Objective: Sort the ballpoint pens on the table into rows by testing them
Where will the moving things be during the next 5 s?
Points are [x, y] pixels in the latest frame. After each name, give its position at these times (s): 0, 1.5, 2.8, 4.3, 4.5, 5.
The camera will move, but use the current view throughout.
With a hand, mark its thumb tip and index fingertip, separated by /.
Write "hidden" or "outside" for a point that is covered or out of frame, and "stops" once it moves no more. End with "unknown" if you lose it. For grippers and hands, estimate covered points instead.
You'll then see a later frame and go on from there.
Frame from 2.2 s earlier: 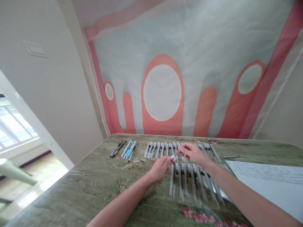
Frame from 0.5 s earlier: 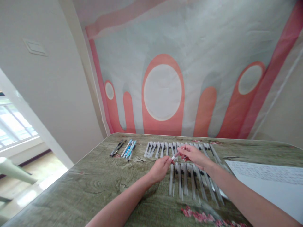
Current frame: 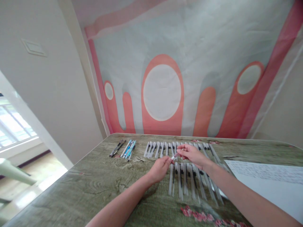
white and pink pen barrel: [172, 158] [171, 161] [168, 162] [163, 172] [163, 172] [164, 176]
pink pen grip: [177, 154] [186, 147] [183, 149] [172, 162] [172, 163] [169, 164]
thin black ink refill: hidden [180, 151] [174, 159] [166, 173] [167, 177] [168, 178]
left hand: [171, 159]/[174, 165] [172, 162]/[171, 166] [173, 164]/[171, 167] [164, 174]/[164, 173] [166, 175]/[166, 173] [167, 175]/[166, 171]
right hand: [178, 151]/[178, 150] [186, 143]/[186, 143] [184, 145]/[184, 146] [172, 157]/[174, 158] [172, 158]/[174, 158] [172, 159]/[172, 160]

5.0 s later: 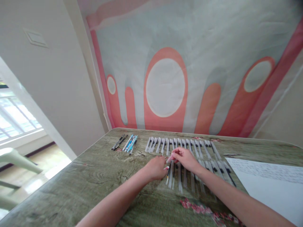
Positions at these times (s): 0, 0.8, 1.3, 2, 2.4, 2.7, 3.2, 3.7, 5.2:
white and pink pen barrel: [167, 168] [163, 175] [162, 176] [168, 173] stops
clear pen with black grip: [134, 144] [134, 144] [134, 144] [134, 144] [135, 141] [136, 141] [150, 139] [192, 166] [189, 172]
clear pen cap with black clip: hidden hidden hidden hidden hidden hidden [153, 132] [191, 162] [183, 168]
left hand: [167, 169]/[167, 165] [167, 170]/[165, 164] [168, 171]/[167, 166] [156, 152]/[155, 153] [137, 146]/[135, 144] [137, 146]/[136, 145] [149, 142]/[151, 141] [190, 166]/[193, 173] [188, 172]/[185, 171]
right hand: [173, 154]/[173, 155] [169, 151]/[171, 152] [172, 150]/[174, 154] [175, 214]/[175, 218] [173, 216]/[174, 221] [174, 217]/[175, 223] [176, 211]/[176, 217] [195, 158]/[190, 157] [193, 162]/[188, 163]

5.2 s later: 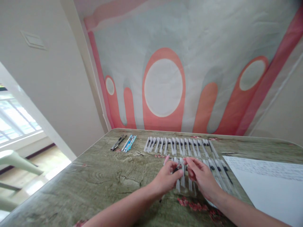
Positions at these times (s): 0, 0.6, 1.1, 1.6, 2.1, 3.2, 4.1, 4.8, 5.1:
clear pen with black grip: [183, 170] [186, 172] [186, 177] [186, 177] [186, 178] [173, 163] stops
clear pen cap with black clip: [179, 166] [165, 158] [162, 156] [164, 158] [161, 160] hidden hidden hidden hidden
left hand: [184, 170]/[181, 170] [171, 159]/[170, 161] [163, 157]/[159, 158] [164, 158]/[160, 161] [164, 161]/[161, 163] [163, 148]/[168, 146] [162, 148]/[165, 145] [162, 150]/[165, 147] [159, 147]/[162, 144]
right hand: [189, 160]/[184, 162] [184, 165]/[183, 168] [184, 167]/[181, 175] [184, 168]/[181, 176] [184, 168]/[181, 177] [180, 171]/[177, 175] [182, 168]/[180, 171] [180, 170]/[181, 171] [180, 170]/[178, 171]

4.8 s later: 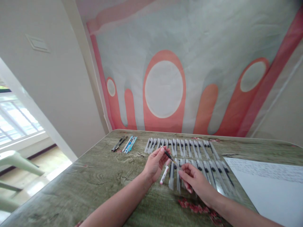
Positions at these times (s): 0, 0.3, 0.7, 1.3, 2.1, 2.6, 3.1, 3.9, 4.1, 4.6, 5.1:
clear pen with black grip: [175, 163] [175, 163] [175, 163] [175, 166] [177, 163] [176, 161] [170, 162] [156, 173] [157, 173] [158, 175] [158, 176]
pen tip with black refill: [163, 148] [162, 149] [165, 150] [140, 139] [163, 164] hidden hidden hidden hidden hidden hidden
left hand: [163, 151]/[166, 148] [160, 148]/[163, 145] [163, 151]/[165, 151] [137, 137]/[138, 138] [163, 156]/[163, 160] [169, 155]/[172, 160] [167, 154]/[170, 156] [161, 160]/[159, 163] [161, 159]/[159, 162] [166, 160]/[164, 162] [168, 163]/[163, 164]
right hand: [181, 171]/[181, 173] [181, 171]/[178, 172] [181, 170]/[178, 172] [181, 173]/[179, 174] [183, 171]/[180, 167] [183, 172]/[179, 166] [177, 185]/[173, 174] [177, 193]/[173, 188] [177, 193]/[174, 191] stops

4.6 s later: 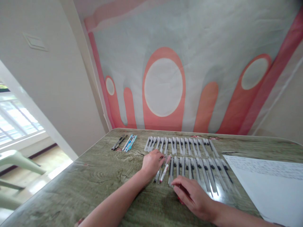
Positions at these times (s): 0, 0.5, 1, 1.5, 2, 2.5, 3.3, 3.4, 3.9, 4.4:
teal pen barrel: [131, 144] [131, 144] [131, 144] [131, 144] [132, 142] [132, 143] [162, 149] [163, 148] [164, 149] [161, 149]
teal pen tip: hidden hidden hidden hidden hidden [139, 138] [176, 144] stops
left hand: [165, 159]/[164, 160] [167, 161]/[163, 162] [164, 159]/[161, 162] [141, 146]/[142, 141] [134, 147]/[134, 145] [132, 145]/[132, 143] [162, 154]/[163, 149] [162, 154]/[164, 150] [162, 155]/[164, 150] [161, 153]/[164, 151]
right hand: [177, 190]/[174, 190] [176, 190]/[174, 190] [177, 190]/[173, 191] [176, 192]/[174, 192] [177, 188]/[174, 189] [178, 166]/[175, 164] [177, 138]/[177, 142] [177, 138]/[177, 144] [176, 139]/[179, 148] [176, 139]/[179, 149]

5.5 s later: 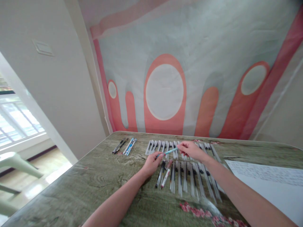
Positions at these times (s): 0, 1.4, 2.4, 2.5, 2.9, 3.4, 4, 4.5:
teal pen barrel: [166, 153] [165, 155] [154, 159] [155, 160] [156, 171] [155, 176] hidden hidden
teal pen tip: [177, 149] [176, 151] [181, 148] [180, 149] [180, 149] [178, 154] [171, 161] [178, 149]
white pen refill: hidden hidden [173, 152] [173, 152] [172, 153] [170, 159] [165, 167] [160, 166]
left hand: [163, 156]/[165, 157] [163, 157]/[165, 159] [154, 161]/[155, 161] [154, 163]/[155, 163] [156, 174]/[154, 165] [157, 173]/[156, 169] [160, 172]/[160, 171] [155, 175]/[155, 176]
right hand: [178, 146]/[180, 150] [178, 150]/[178, 149] [184, 146]/[183, 147] [183, 147]/[183, 148] [183, 147]/[183, 148] [179, 151]/[179, 152] [173, 158]/[174, 158] [177, 149]/[178, 150]

